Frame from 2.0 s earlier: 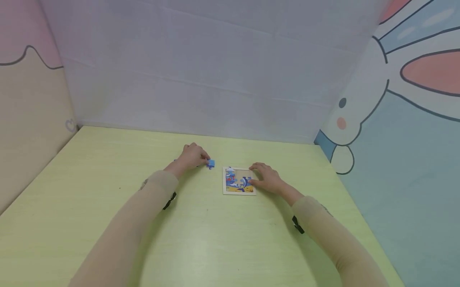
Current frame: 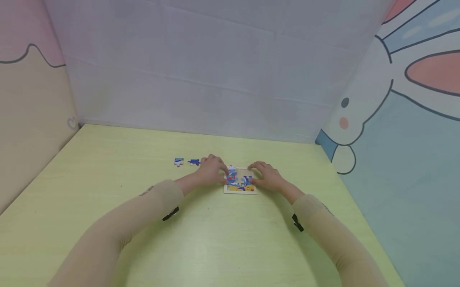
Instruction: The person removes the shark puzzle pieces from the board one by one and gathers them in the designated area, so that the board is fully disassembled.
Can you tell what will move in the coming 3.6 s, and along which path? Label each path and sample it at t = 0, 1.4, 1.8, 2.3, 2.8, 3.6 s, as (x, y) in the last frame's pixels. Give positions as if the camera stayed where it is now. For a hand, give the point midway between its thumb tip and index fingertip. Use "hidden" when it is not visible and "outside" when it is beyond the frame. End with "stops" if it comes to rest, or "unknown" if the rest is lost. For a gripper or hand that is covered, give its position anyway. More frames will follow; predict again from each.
red and blue puzzle piece: (231, 178) (231, 177) (231, 176) (231, 175) (227, 173) (198, 167)
left hand: (227, 179) (228, 179) (228, 178) (228, 176) (224, 171) (193, 167)
right hand: (248, 174) (239, 177) stops

